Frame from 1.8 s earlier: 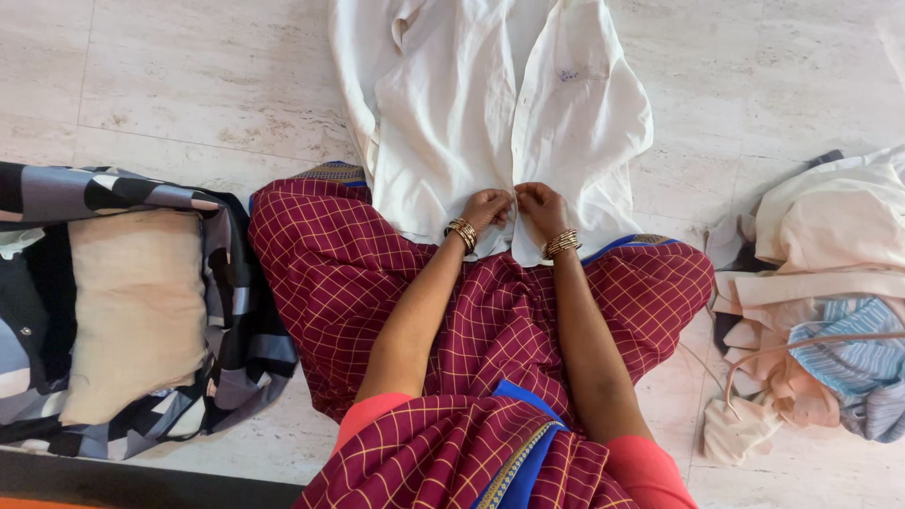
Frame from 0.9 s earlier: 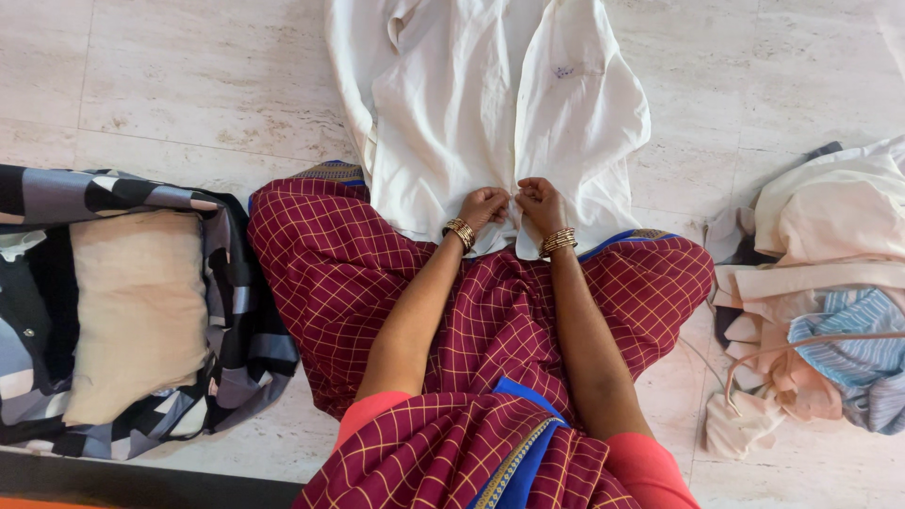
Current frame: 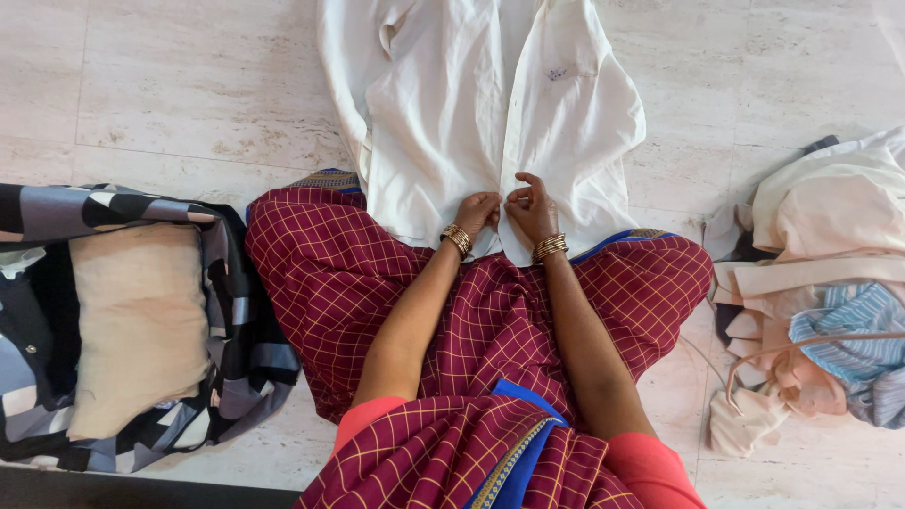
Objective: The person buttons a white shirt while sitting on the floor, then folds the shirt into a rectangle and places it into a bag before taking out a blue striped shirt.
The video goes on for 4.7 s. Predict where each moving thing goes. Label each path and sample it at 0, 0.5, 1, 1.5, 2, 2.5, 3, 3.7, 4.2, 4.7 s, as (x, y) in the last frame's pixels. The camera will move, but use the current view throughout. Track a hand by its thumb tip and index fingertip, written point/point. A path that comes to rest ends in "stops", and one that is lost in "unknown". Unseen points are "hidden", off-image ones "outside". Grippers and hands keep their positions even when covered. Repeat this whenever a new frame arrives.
white button-up shirt: (486, 102) (488, 99) (485, 98) (488, 115) (490, 109) (484, 108) (479, 115) stops
left hand: (500, 196)/(502, 201) (503, 200)/(501, 202) (501, 201)/(495, 201) (411, 197)/(406, 173) (440, 181)/(433, 171) (497, 218)/(486, 227) (493, 182)/(490, 179) (574, 326)/(608, 325) (611, 491)/(602, 489) (592, 361)/(602, 356)
right hand: (508, 204)/(519, 176) (506, 203)/(515, 179) (524, 195)/(530, 180) (586, 205)/(603, 179) (613, 198)/(618, 184) (515, 192)/(508, 196) (506, 182)/(513, 179) stops

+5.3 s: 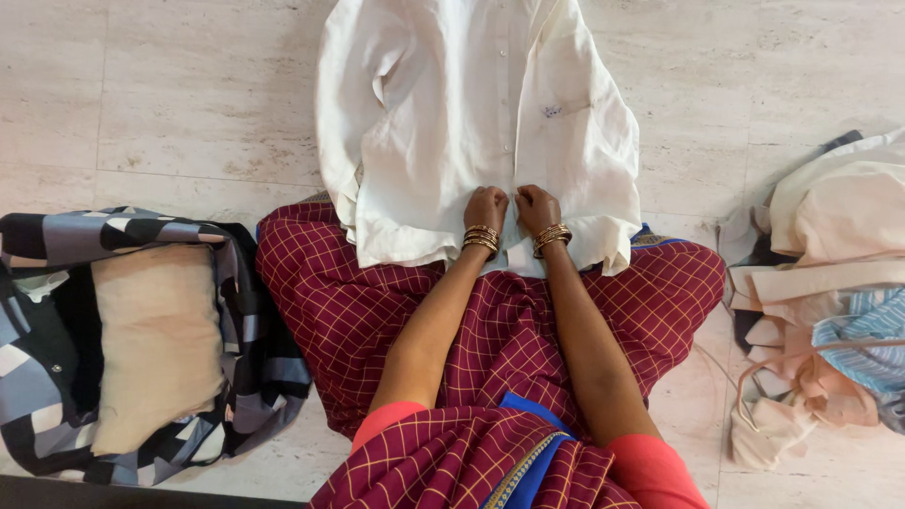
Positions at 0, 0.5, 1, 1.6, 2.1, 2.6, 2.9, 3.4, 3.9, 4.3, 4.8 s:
white button-up shirt: (484, 127) (484, 126) (484, 125) (484, 125) (481, 122) (488, 121) (492, 141) (491, 152) (477, 192) (474, 169) (472, 169)
left hand: (505, 199)/(501, 199) (508, 191)/(504, 196) (506, 189)/(505, 198) (503, 190)/(503, 192) (502, 192)/(492, 184) (456, 194)/(445, 177) (417, 229)/(416, 210) (403, 240)/(405, 230) (387, 258)/(376, 252) (516, 280)/(518, 254) (513, 272)/(516, 250)
right hand: (518, 196)/(521, 190) (519, 193)/(521, 189) (519, 192)/(518, 191) (509, 200)/(513, 193) (509, 195)/(515, 189) (573, 192)/(582, 175) (601, 244)/(604, 211) (605, 250)/(610, 217) (609, 259)/(612, 241) (525, 226)/(521, 221) (507, 204)/(518, 201)

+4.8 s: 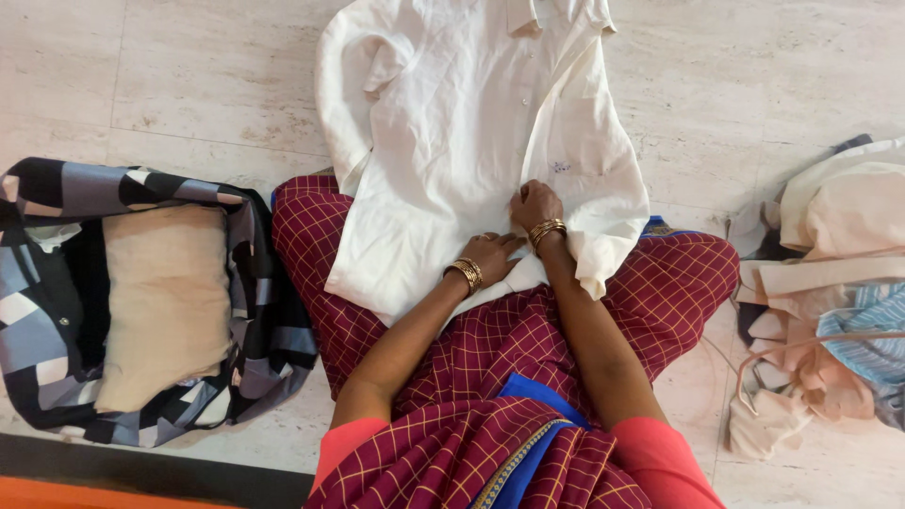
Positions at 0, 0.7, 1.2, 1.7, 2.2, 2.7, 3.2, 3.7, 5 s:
left hand: (520, 259)/(524, 239) (508, 197)/(505, 194) (504, 198)/(504, 197) (506, 196)/(502, 194) (505, 196)/(498, 192) (504, 197)/(496, 194) (505, 197)/(493, 191) (506, 203)/(494, 195) (512, 167)/(508, 167)
right hand: (515, 195)/(526, 194) (520, 197)/(524, 192) (517, 199)/(523, 193) (517, 200)/(521, 194) (516, 198)/(514, 198) (509, 204)/(515, 198) (511, 201)/(514, 200) (515, 204)/(515, 206) (526, 174)/(532, 175)

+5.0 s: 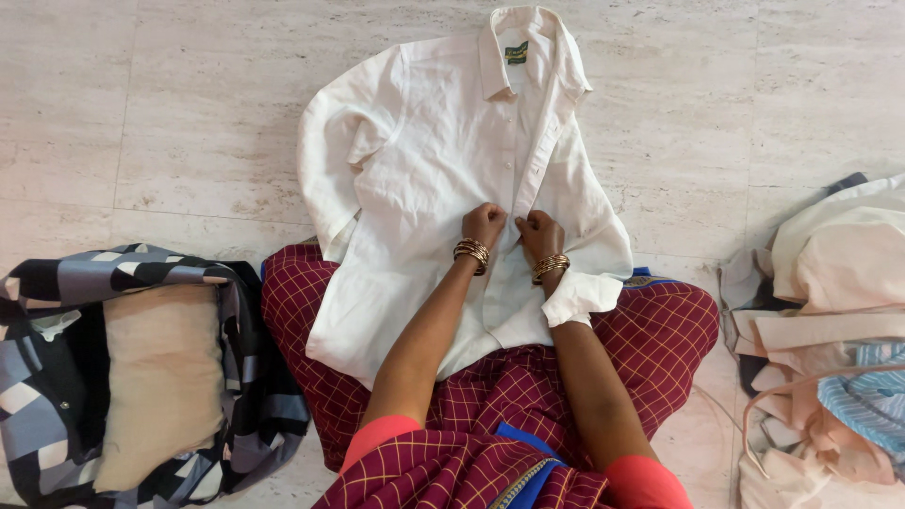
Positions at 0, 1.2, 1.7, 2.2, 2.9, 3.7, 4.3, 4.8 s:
white button-up shirt: (470, 201) (463, 201) (463, 201) (467, 204) (465, 206) (456, 214) stops
left hand: (503, 214)/(499, 213) (502, 215)/(502, 218) (501, 213)/(496, 215) (504, 218)/(497, 213) (465, 247)/(460, 217) (501, 189)/(500, 185) (503, 191)/(503, 191) (509, 187)/(503, 189)
right hand: (517, 220)/(525, 219) (509, 223)/(510, 217) (505, 222)/(510, 217) (516, 212)/(518, 214) (516, 189)/(522, 189) (511, 192)/(518, 191) (515, 192)/(515, 192) (509, 192)/(509, 192)

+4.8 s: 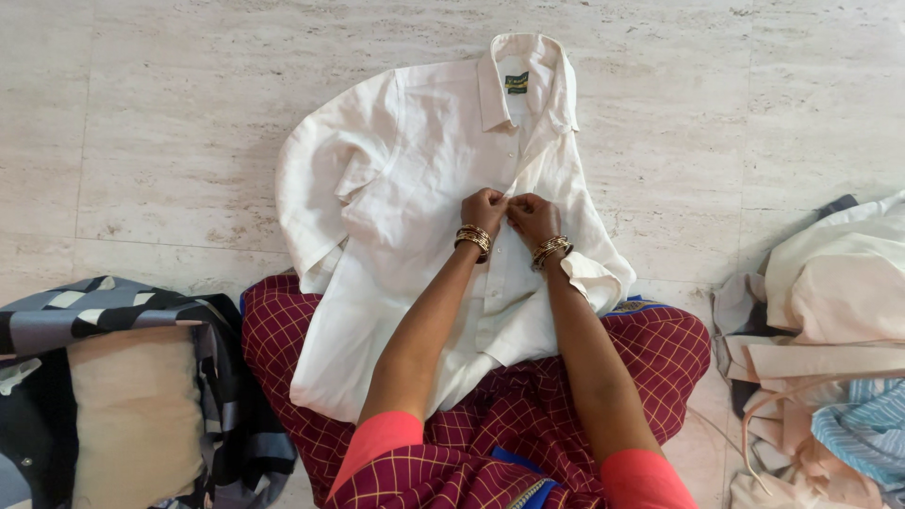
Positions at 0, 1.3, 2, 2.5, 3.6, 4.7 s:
left hand: (508, 198)/(502, 199) (507, 186)/(505, 184) (510, 157)/(509, 151) (515, 154)/(501, 149) (515, 149)/(497, 144) (488, 178)/(475, 168)
right hand: (508, 204)/(508, 204) (527, 164)/(533, 177) (522, 163)/(534, 159) (524, 158)/(538, 155) (519, 157)/(537, 141) (560, 172)/(580, 156)

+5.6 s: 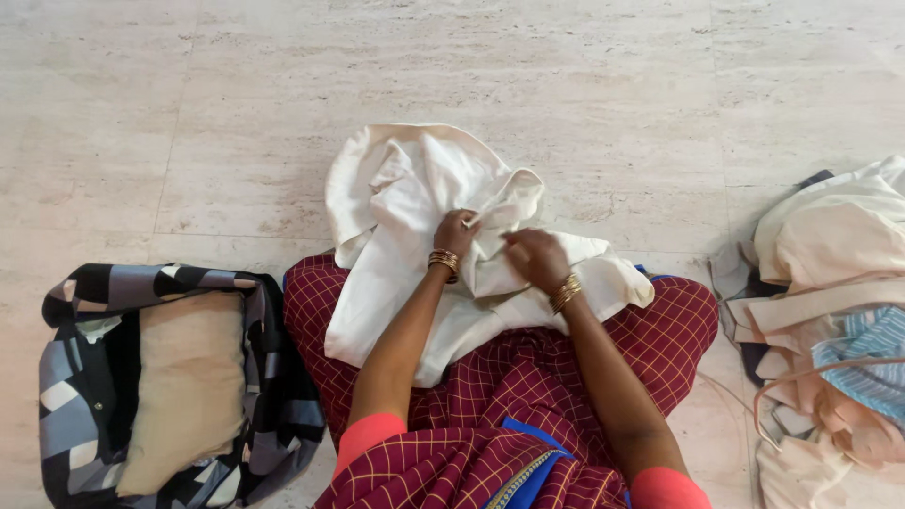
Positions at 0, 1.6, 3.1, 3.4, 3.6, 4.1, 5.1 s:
white button-up shirt: (460, 252) (655, 79) (496, 183) (484, 162) (469, 169) (471, 165) (498, 201)
right hand: (507, 250)/(505, 242) (667, 165)/(678, 151) (573, 11)/(571, 3) unknown

